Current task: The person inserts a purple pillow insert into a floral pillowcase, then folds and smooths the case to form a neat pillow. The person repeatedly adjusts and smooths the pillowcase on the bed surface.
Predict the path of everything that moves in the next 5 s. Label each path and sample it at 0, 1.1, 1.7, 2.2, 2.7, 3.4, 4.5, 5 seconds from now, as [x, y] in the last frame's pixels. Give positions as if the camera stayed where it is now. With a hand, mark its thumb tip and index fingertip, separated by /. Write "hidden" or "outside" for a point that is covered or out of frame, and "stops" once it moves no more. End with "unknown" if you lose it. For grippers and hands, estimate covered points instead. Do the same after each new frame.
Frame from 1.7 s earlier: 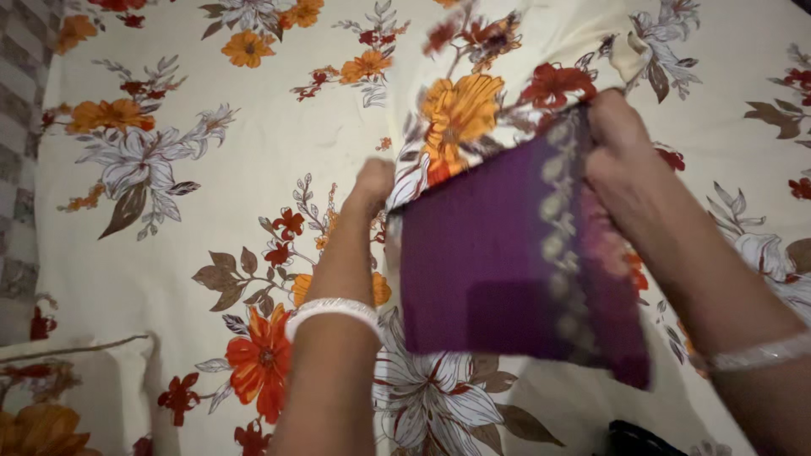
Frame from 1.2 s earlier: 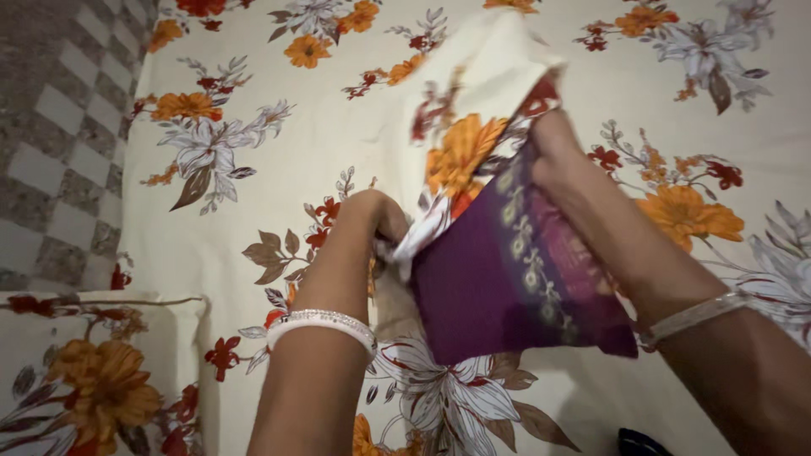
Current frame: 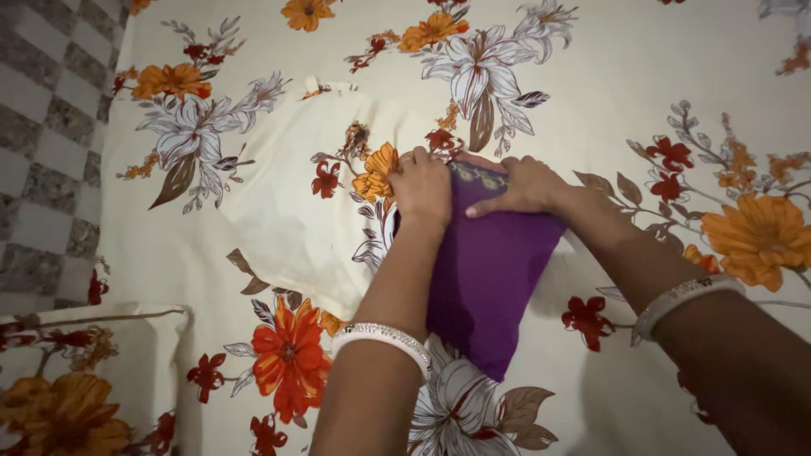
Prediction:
purple pillow insert: [484, 253] [388, 309] [434, 269] [471, 257] [483, 262] [475, 230] [470, 257] [479, 233]
cream floral pillowcase: [323, 190] [328, 185] [383, 168] [407, 175] [404, 175] [384, 150] [384, 191] [378, 188]
left hand: [434, 181]/[429, 171] [455, 158]/[472, 159] [354, 242]/[344, 231] [365, 236]/[344, 223] [371, 261]/[361, 253] [346, 211]/[353, 220] [434, 244]/[429, 205] [463, 255]/[462, 177]
right hand: [476, 217]/[508, 175] [385, 161]/[376, 144] [484, 268]/[483, 225] [391, 305]/[373, 273] [405, 302]/[375, 268] [387, 227]/[398, 212] [509, 241]/[521, 209] [493, 213]/[486, 206]

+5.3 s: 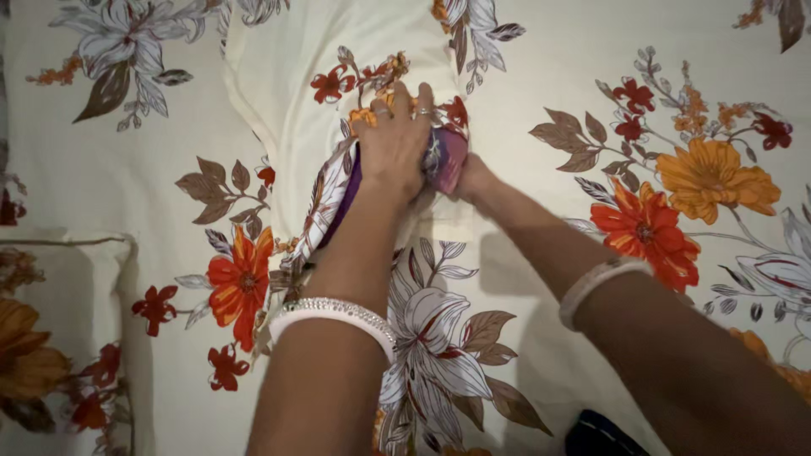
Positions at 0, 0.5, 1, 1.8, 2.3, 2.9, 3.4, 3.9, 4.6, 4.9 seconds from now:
purple pillow insert: [441, 158] [402, 125] [393, 188] [392, 214] [382, 223] [371, 234] [414, 214] hidden hidden hidden
cream floral pillowcase: [342, 114] [334, 67] [344, 85] [374, 106] [377, 123] [373, 122] [380, 133] [386, 130] [385, 132] [392, 129]
left hand: [412, 170]/[422, 84] [395, 131]/[373, 72] [394, 123]/[394, 65] [385, 177]/[381, 175] [417, 214]/[408, 204] [361, 241]/[339, 207] [365, 218]/[337, 220] [348, 236]/[330, 237] [341, 209]/[333, 215] [320, 229]/[312, 225]
right hand: [434, 139]/[422, 133] [424, 111]/[443, 137] [424, 189]/[451, 188] [415, 197]/[392, 152] [414, 192]/[391, 144] [379, 218]/[369, 199] [454, 207]/[438, 193] [550, 217]/[520, 204] [520, 200]/[500, 170] [551, 191]/[539, 175]

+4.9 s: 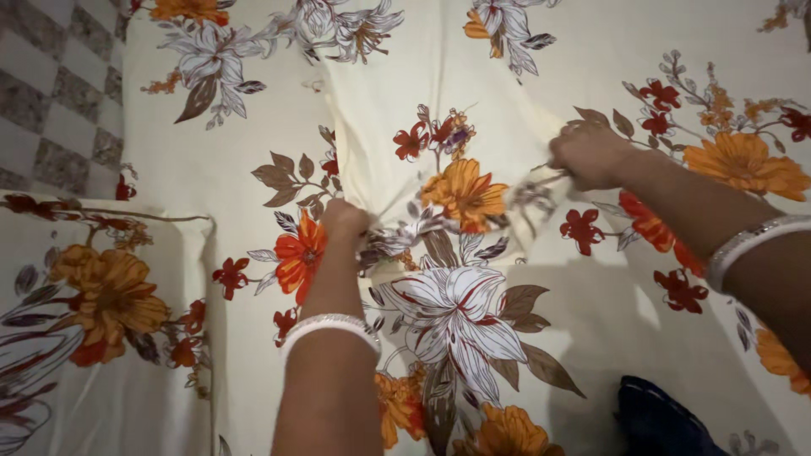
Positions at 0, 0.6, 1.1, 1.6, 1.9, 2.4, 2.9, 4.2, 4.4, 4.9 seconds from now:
cream floral pillowcase: [431, 127] [425, 136] [414, 117] [402, 96] [377, 24] outside [440, 23] [434, 68] [437, 67] [438, 59]
left hand: [364, 217]/[356, 214] [381, 218]/[368, 240] [379, 201]/[383, 217] [381, 172]/[380, 206] [294, 31]/[275, 59] outside outside outside outside outside
right hand: [576, 178]/[564, 165] [557, 177]/[536, 165] [511, 141]/[506, 146] [486, 113]/[484, 128] outside outside outside outside outside outside

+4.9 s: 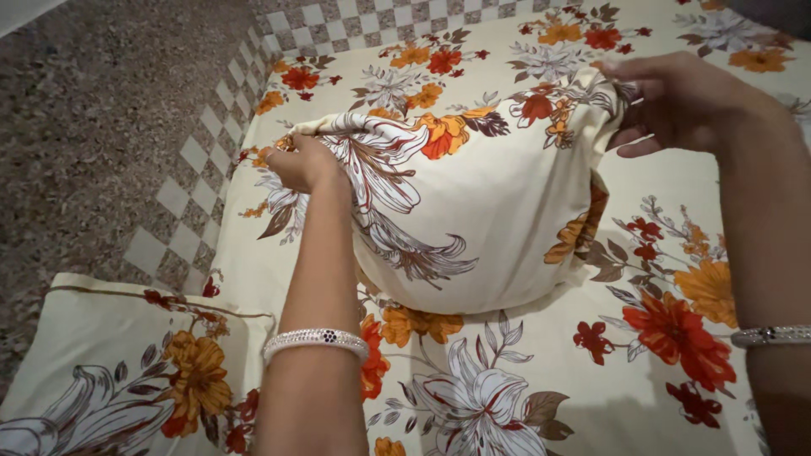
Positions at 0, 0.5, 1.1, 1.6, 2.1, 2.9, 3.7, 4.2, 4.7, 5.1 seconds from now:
cream floral pillowcase: [469, 209] [474, 205] [474, 193] [478, 201] [480, 208] [481, 205] [453, 216] [438, 209] [431, 207] [423, 199]
left hand: [295, 134]/[277, 148] [301, 126]/[282, 130] [284, 125]/[268, 132] [325, 75]/[306, 78] [475, 186]/[432, 164] [460, 181]/[425, 167] [411, 195]/[391, 183] [401, 170]/[359, 133] [327, 199]/[336, 180] [323, 189]/[327, 172]
right hand: [610, 67]/[612, 104] [692, 44]/[684, 79] [640, 44]/[656, 61] [606, 88]/[610, 93] [620, 74]/[641, 108] [595, 47]/[625, 32] [513, 182]/[509, 156] [478, 158]/[498, 147] [515, 182]/[520, 171] [523, 152]/[518, 152]

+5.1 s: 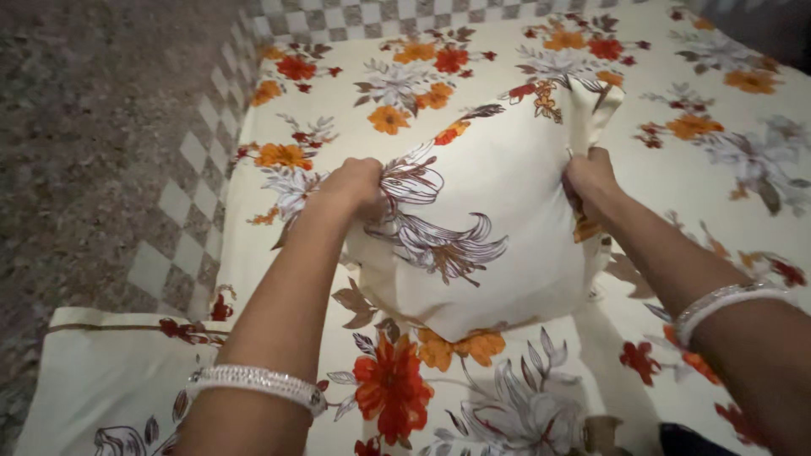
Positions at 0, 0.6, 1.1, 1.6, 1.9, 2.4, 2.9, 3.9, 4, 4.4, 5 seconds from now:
cream floral pillowcase: [475, 215] [460, 219] [470, 221] [476, 214] [463, 210] [448, 216] [451, 212] [437, 216] [438, 218] [426, 220] [439, 213]
left hand: [376, 204]/[376, 184] [489, 121]/[464, 57] [507, 102]/[498, 79] [458, 67]/[444, 62] [466, 62]/[436, 63] [407, 88]/[395, 92] [438, 118]/[411, 86] [390, 100]/[366, 82] [390, 100]/[367, 81] [369, 106]/[350, 93] [406, 88]/[391, 88]
right hand: [575, 168]/[568, 167] [508, 146]/[508, 153] [485, 156]/[490, 155] [497, 155]/[495, 169] [491, 150]/[487, 168] [475, 144]/[472, 159] [463, 152]/[467, 164] [485, 196]/[496, 186] [491, 194]/[498, 185] [477, 185]/[482, 179] [470, 177]/[483, 185]

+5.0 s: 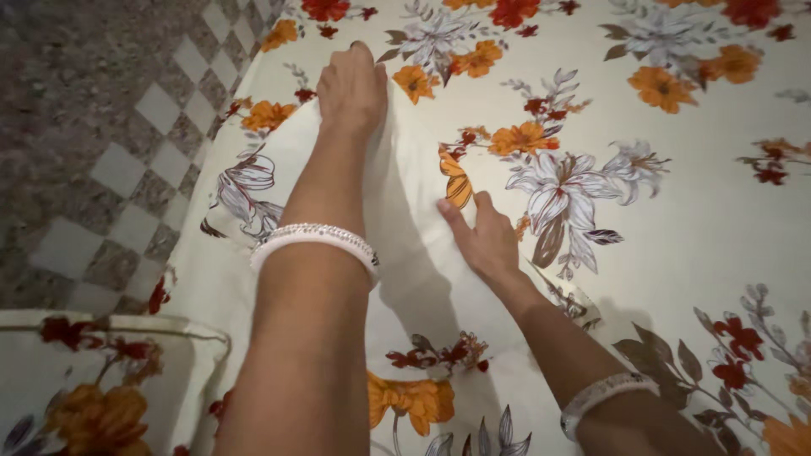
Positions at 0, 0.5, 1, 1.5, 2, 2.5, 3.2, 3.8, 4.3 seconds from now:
cream floral pillowcase: [399, 241] [361, 238] [307, 146] [281, 77] [317, 112] [343, 109] [339, 111] [294, 7] outside
left hand: [382, 64]/[363, 62] [297, 60]/[290, 72] [136, 11]/[149, 22] [88, 9]/[105, 29] [185, 93]/[192, 109] [293, 105]/[242, 56] [295, 110]/[269, 95] outside outside
right hand: [444, 204]/[474, 209] [399, 182]/[435, 204] [293, 93]/[364, 94] [269, 12]/outside [308, 85]/[336, 72] [310, 81]/[333, 73] [355, 74]/[333, 58] outside outside

